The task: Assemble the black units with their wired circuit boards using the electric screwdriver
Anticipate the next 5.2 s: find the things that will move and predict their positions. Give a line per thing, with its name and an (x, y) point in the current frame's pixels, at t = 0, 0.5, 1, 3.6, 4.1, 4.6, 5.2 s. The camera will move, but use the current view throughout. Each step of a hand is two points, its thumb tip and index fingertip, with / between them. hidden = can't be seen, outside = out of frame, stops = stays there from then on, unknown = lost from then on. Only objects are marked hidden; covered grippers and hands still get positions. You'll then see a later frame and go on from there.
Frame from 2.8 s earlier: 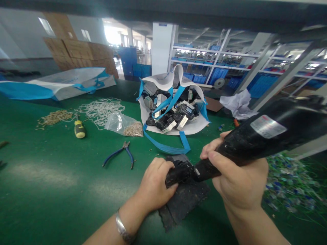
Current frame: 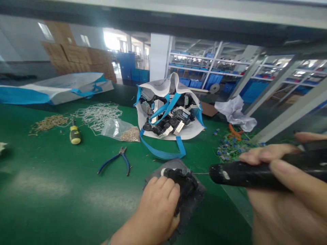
black electric screwdriver: (259, 165) (278, 152) (262, 152) hidden (216, 152) (232, 173) (232, 173)
black unit housing: (183, 186) (184, 183) (183, 183) (177, 179) hidden hidden (168, 173)
white cover with wired circuit board: (164, 173) (165, 173) (165, 173) (159, 177) hidden hidden (182, 180)
left hand: (175, 203)/(180, 190) (172, 204)/(180, 192) (174, 198)/(181, 186) (176, 199)/(179, 179) unknown

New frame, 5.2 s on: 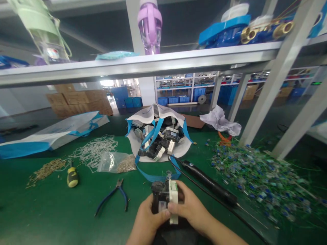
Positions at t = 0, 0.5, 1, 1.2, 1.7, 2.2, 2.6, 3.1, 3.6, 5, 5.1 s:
white cover with wired circuit board: (174, 201) (177, 197) (177, 196) (178, 197) (177, 198) (176, 199) (177, 201) (177, 202) (178, 204) (174, 198) (173, 196)
left hand: (171, 209)/(168, 195) (168, 206)/(166, 194) (166, 204)/(165, 193) (165, 203)/(163, 192) (168, 205)/(164, 193) (169, 205)/(165, 191) (170, 206)/(166, 194) (171, 206)/(167, 192) (171, 207)/(167, 193) (166, 199)/(164, 188) (163, 197)/(162, 188)
right hand: (169, 206)/(169, 184) (172, 202)/(173, 184) (173, 197)/(174, 180) (174, 199)/(174, 182) (174, 202)/(173, 176) (176, 198)/(174, 193) (177, 193)/(176, 199) (178, 193)/(180, 200) (172, 208)/(171, 201) (180, 195)/(175, 185) (179, 195)/(178, 178)

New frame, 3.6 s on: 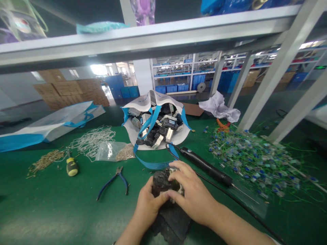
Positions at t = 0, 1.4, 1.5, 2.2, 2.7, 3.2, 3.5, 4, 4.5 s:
black unit housing: (161, 183) (158, 179) (157, 179) (150, 181) (144, 188) (143, 183) stops
white cover with wired circuit board: (176, 187) (173, 182) (172, 180) (173, 172) (173, 173) (172, 175) (172, 179) (169, 180) (169, 180)
left hand: (170, 190)/(166, 178) (165, 183)/(163, 173) (162, 181)/(161, 173) (154, 176)/(157, 172) (150, 178)/(151, 187) (147, 184)/(144, 171) (140, 180)/(140, 171) (140, 175)/(142, 171) (143, 176)/(144, 172)
right hand: (171, 191)/(170, 184) (179, 179)/(173, 170) (177, 178)/(176, 163) (170, 181)/(173, 162) (174, 176)/(172, 175) (175, 167)/(173, 171) (175, 166)/(173, 173) (177, 168)/(177, 172) (177, 173)/(177, 179)

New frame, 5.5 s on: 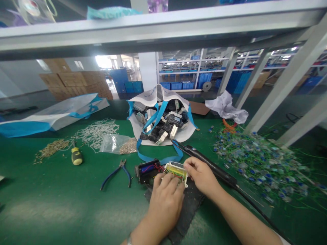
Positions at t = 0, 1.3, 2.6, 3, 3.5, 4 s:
white cover with wired circuit board: (175, 174) (173, 177) (168, 174) (170, 174) (169, 173) (173, 182)
thin white rubber gasket: (175, 163) (161, 164) (171, 178) (171, 176) (173, 175) (177, 168)
left hand: (183, 191)/(186, 185) (156, 172)/(158, 176) (175, 192)/(177, 190) (172, 187)/(174, 191) (161, 179)/(161, 182) (165, 188)/(162, 191)
right hand: (185, 163)/(185, 168) (180, 186)/(172, 166) (175, 181)/(171, 174) (176, 177)/(176, 174) (180, 179)/(177, 174) (182, 167)/(184, 168)

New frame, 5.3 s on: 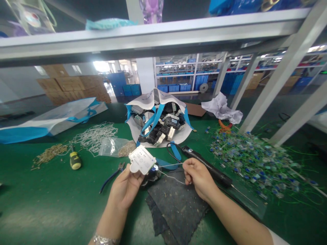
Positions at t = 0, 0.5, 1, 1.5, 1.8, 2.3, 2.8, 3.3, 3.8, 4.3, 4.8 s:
black unit housing: (150, 176) (150, 176) (150, 176) (148, 177) (150, 181) (147, 182) (147, 182) (151, 181) stops
white cover with wired circuit board: (142, 160) (174, 193) (166, 207) stops
blue-handled cutting pliers: (118, 172) (118, 172) (118, 172) (118, 172) (118, 172) (119, 173) (168, 162) (186, 166) (171, 183) (169, 180) (168, 180)
thin white rubber gasket: (173, 171) (174, 169) (172, 175) (173, 174) (175, 173) (174, 177) (174, 184) (175, 191) stops
left hand: (132, 164)/(134, 159) (168, 196)/(162, 202) (155, 184)/(148, 199) (152, 185)/(156, 181) (142, 175)/(144, 173) (109, 176)/(106, 182) (151, 171)/(149, 171) (153, 178)/(155, 172) (153, 182)/(158, 175) (157, 184)/(159, 177) (158, 184)/(158, 177)
right hand: (182, 163)/(185, 166) (182, 163)/(184, 167) (180, 164)/(182, 168) (183, 162)/(183, 165) (186, 159)/(186, 163) (179, 176)/(185, 181) (177, 180)/(171, 169) (187, 186)/(179, 173) (185, 189)/(180, 192) (179, 189)/(176, 189) (169, 191)/(177, 191)

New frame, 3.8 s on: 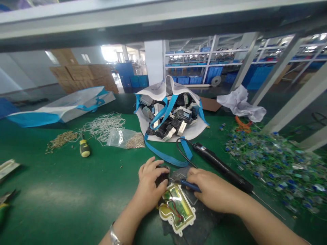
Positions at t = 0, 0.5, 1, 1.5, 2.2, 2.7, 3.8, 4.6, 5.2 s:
blue-handled cutting pliers: (185, 184) (183, 180) (182, 181) (182, 181) (183, 182) (184, 171) hidden (120, 166) (120, 166)
left hand: (163, 179)/(169, 172) (167, 182)/(169, 174) (168, 181)/(168, 174) (168, 179)/(169, 181) (166, 179)/(170, 182) (165, 178)/(167, 180) unknown
right hand: (199, 191)/(193, 193) (192, 191)/(189, 190) (182, 192)/(190, 192) (188, 195)/(189, 194) (183, 193)/(193, 192) (185, 180)/(185, 180) (181, 179)/(175, 178) (180, 180)/(176, 182) (179, 185)/(176, 171)

